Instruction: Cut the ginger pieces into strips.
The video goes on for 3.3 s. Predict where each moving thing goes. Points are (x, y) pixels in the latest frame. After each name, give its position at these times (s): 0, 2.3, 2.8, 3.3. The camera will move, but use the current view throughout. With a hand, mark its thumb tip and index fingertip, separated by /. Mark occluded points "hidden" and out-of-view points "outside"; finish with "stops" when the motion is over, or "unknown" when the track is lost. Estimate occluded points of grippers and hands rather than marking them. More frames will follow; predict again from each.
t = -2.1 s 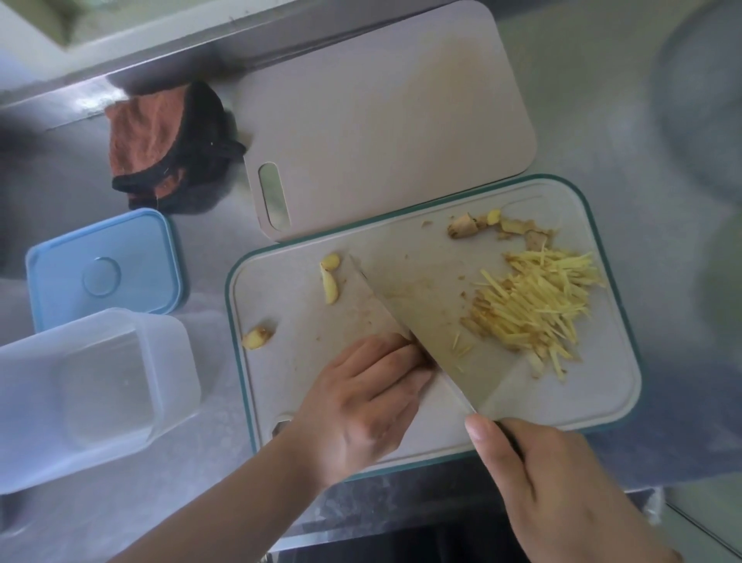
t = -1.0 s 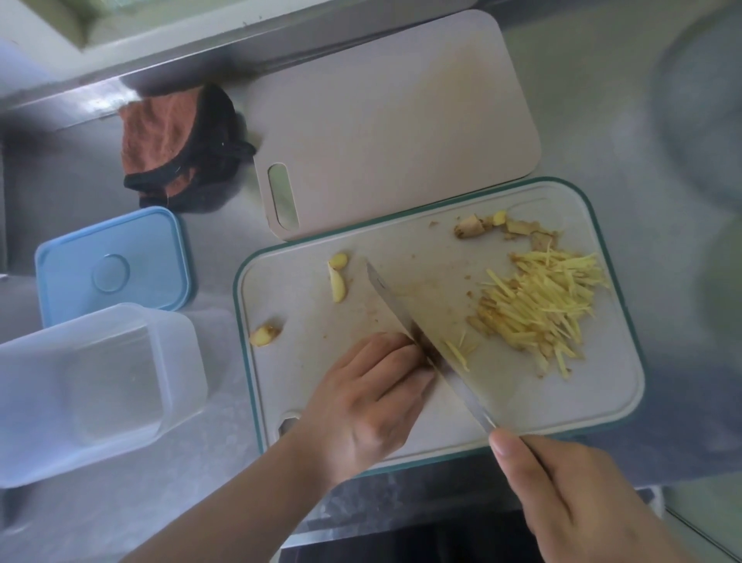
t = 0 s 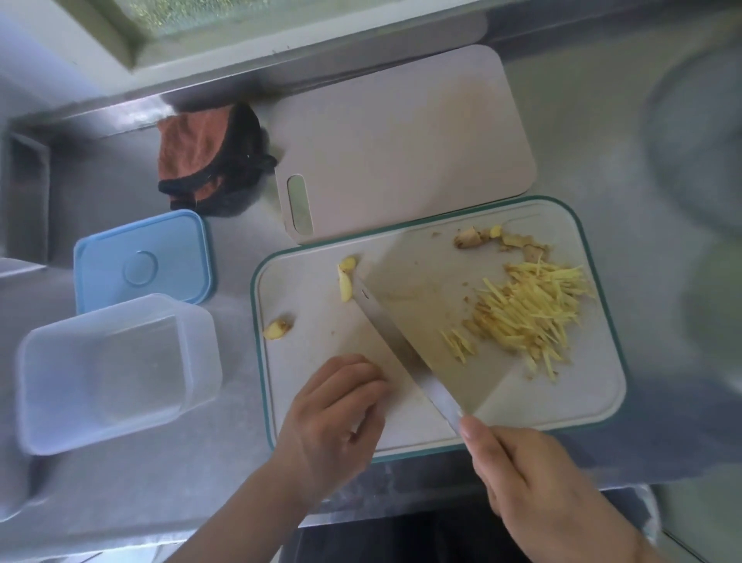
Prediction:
steel cleaver with black handle: (412, 360) hidden hidden (569, 369)
ginger piece with peel: (277, 329) (277, 329) (281, 326) (394, 353)
left hand: (378, 385)/(382, 385) (374, 397)/(374, 391) (264, 363)/(281, 344) (381, 348)/(390, 340)

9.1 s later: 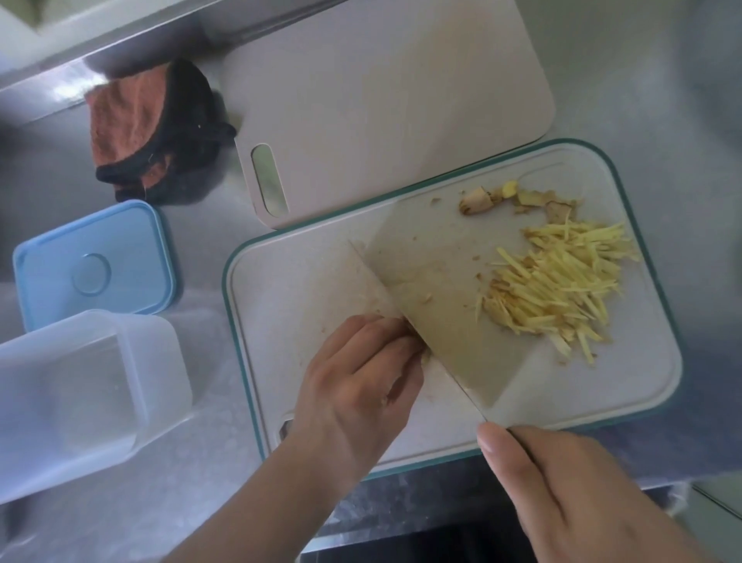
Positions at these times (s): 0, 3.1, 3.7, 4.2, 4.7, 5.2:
steel cleaver with black handle: hidden (405, 321) (402, 328) (402, 330) (419, 305) (400, 328)

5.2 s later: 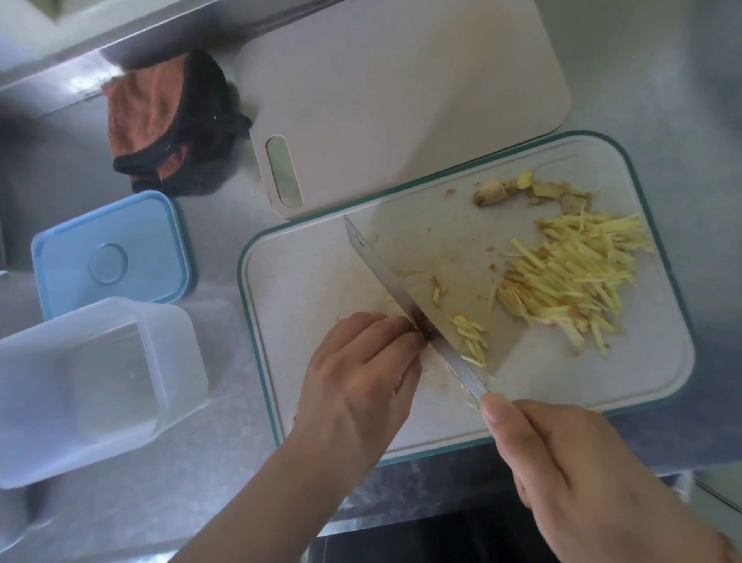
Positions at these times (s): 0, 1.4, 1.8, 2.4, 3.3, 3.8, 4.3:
steel cleaver with black handle: (420, 316) (413, 309) (463, 299) (541, 409) (567, 429) (557, 405) outside
bunch of ginger strips: (572, 274) (572, 274) (572, 274) (572, 274) (572, 274) (572, 274) (599, 261)
left hand: (410, 338)/(416, 335) (411, 339)/(411, 338) (446, 329)/(448, 328) (523, 429)/(502, 418) (580, 368)/(525, 358) (459, 250)/(459, 246) (647, 287)/(609, 229)
right hand: (512, 408)/(503, 431) (484, 396)/(481, 437) (542, 398)/(561, 448) outside/(579, 445) (580, 481)/(591, 399) (694, 495)/(649, 420) outside

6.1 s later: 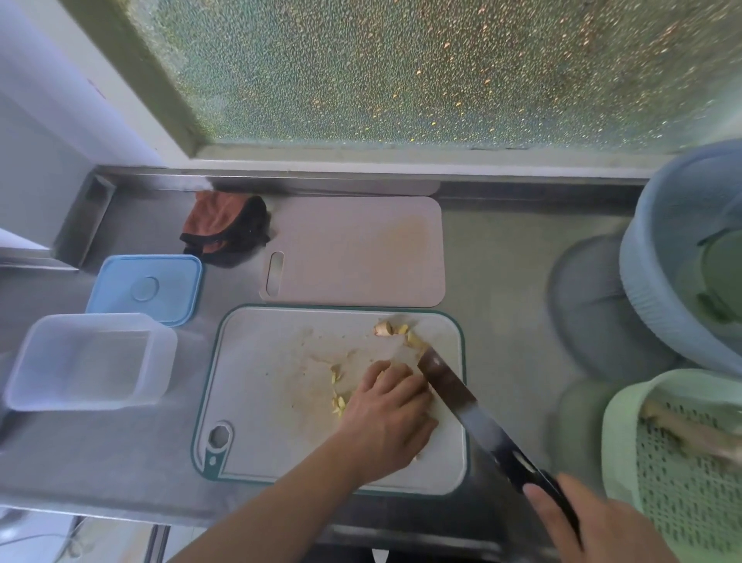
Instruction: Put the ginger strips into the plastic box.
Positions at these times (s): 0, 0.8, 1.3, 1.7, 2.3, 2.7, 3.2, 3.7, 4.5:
steel cleaver with black handle: (478, 418) (456, 417) (423, 429) (422, 433) (429, 422) (417, 415) (255, 362) (90, 375) (95, 364)
bunch of ginger strips: hidden (386, 403) (404, 406) (405, 406) hidden hidden hidden (98, 352) hidden
left hand: (432, 420)/(427, 402) (370, 416)/(354, 372) (410, 416)/(391, 363) (415, 425)/(395, 364) (422, 403)/(428, 371) (407, 397)/(408, 362) (260, 337)/(254, 308) (102, 352)/(111, 338) (92, 342)/(99, 333)
right hand: (530, 466)/(495, 463) (505, 483)/(491, 498) (455, 466)/(458, 491) (442, 461)/(461, 504) (460, 442)/(476, 489) (443, 429)/(461, 475) (264, 361)/(321, 407) (107, 359)/(148, 384) (119, 355)/(162, 378)

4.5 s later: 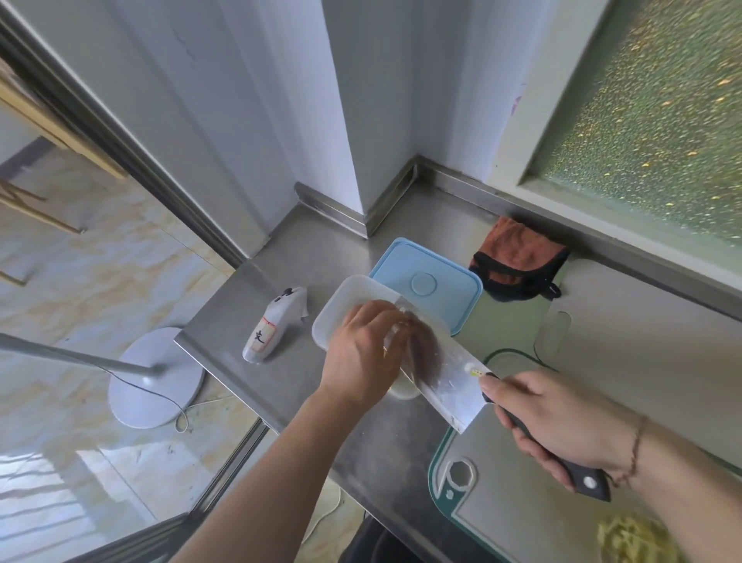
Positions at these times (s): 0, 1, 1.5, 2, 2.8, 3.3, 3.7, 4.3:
steel cleaver with black handle: (441, 369) (439, 356) (737, 554) outside outside outside (605, 505) (428, 382)
smaller bunch of ginger strips: (635, 541) (635, 541) (635, 541) outside (671, 557) (635, 543) hidden hidden
left hand: (402, 328)/(404, 320) (369, 340)/(371, 326) (556, 461)/(562, 430) outside/(647, 494) outside/(678, 505) outside/(690, 543) (587, 480)/(594, 432) (413, 353)/(417, 332)
right hand: (478, 378)/(509, 424) (483, 394)/(526, 437) outside outside outside outside (637, 529)/outside (455, 389)/(477, 437)

